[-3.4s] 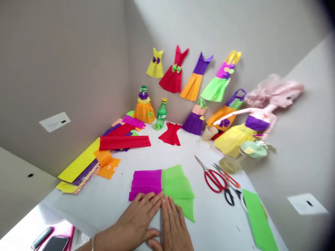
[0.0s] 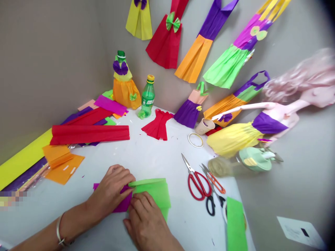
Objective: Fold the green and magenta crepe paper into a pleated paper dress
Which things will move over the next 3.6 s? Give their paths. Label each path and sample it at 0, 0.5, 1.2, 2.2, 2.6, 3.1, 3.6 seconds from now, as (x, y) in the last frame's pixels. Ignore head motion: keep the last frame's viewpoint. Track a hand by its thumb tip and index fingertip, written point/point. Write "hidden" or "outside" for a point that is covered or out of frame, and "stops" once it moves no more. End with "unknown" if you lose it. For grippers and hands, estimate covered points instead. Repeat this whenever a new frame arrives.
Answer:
green and magenta crepe paper dress: (134, 192) (132, 197) (131, 199) (130, 200) stops
left hand: (131, 184)/(132, 187) (131, 190)/(137, 190) (125, 197)/(131, 198) (125, 206)/(133, 201) (113, 218)/(127, 202) (107, 227)/(124, 204) outside/(135, 200)
right hand: (123, 218)/(127, 208) (122, 219)/(128, 206) (121, 225)/(127, 206) (128, 217)/(128, 203) (112, 225)/(127, 192) (108, 238)/(126, 195) (113, 231)/(125, 197)

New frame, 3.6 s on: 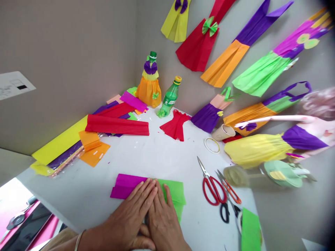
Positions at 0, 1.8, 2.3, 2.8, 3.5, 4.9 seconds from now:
left hand: outside/(156, 191) (145, 209)/(150, 186) (142, 194)/(150, 182) (138, 193)/(151, 184) (148, 229)/(150, 186) (141, 218)/(146, 187)
right hand: (133, 215)/(145, 187) (140, 204)/(146, 183) unknown

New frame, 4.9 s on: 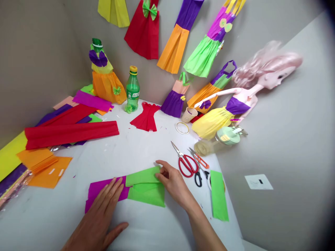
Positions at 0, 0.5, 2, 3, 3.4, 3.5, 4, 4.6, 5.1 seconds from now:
left hand: (125, 216)/(123, 187) (123, 214)/(123, 187) (121, 202)/(129, 184) (121, 200)/(130, 185) (121, 200)/(131, 184) (121, 199)/(131, 184) (123, 201)/(131, 184) stops
right hand: (157, 175)/(155, 163) (157, 174)/(154, 162) (156, 169)/(151, 157) (156, 161)/(153, 152) (153, 164)/(152, 152) (154, 163)/(153, 152) (155, 160)/(153, 151) stops

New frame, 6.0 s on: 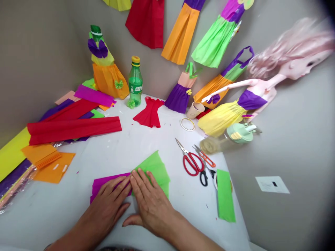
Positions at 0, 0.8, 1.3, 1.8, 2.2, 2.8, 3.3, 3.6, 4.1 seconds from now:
left hand: (127, 200)/(132, 185) (129, 200)/(135, 182) (128, 198)/(135, 182) (127, 198)/(135, 182) (128, 197)/(136, 181) (128, 198)/(135, 181) (128, 198)/(135, 183) (127, 199)/(134, 182) (101, 190)/(109, 178)
right hand: (122, 220)/(131, 178) (134, 192)/(143, 160) (136, 198)/(145, 160) (137, 190)/(145, 160) (141, 184)/(150, 156) (149, 183)/(158, 157) (125, 243)/(133, 199) (134, 208)/(131, 185) (136, 195)/(131, 181)

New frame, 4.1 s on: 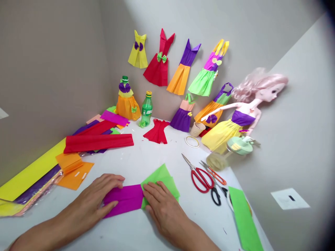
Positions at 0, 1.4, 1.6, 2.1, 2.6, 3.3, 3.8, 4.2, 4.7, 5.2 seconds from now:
left hand: (115, 197)/(123, 185) (140, 190)/(141, 196) (142, 189)/(142, 194) (142, 188)/(139, 191) (138, 187)/(134, 190) (138, 186)/(134, 190) (132, 179)/(127, 183) (115, 191)/(117, 182) (119, 182)/(113, 188) (115, 184)/(112, 176)
right hand: (147, 207)/(141, 192) (154, 204)/(142, 195) (152, 202)/(142, 195) (152, 204)/(142, 195) (152, 203)/(144, 198) (151, 203)/(143, 193) (144, 207)/(141, 193) stops

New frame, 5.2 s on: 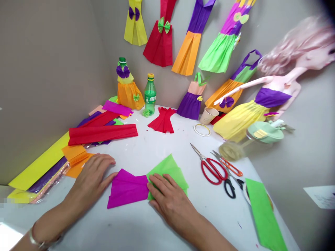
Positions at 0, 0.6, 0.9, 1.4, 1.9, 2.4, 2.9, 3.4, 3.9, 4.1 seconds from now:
left hand: (119, 175)/(116, 168) (142, 235)/(139, 188) (126, 221)/(121, 181) (143, 232)/(139, 183) (119, 205)/(120, 188) (144, 216)/(154, 200) (146, 218)/(152, 200) (120, 199)/(123, 182) (127, 195)/(124, 197) (127, 198)/(126, 200)

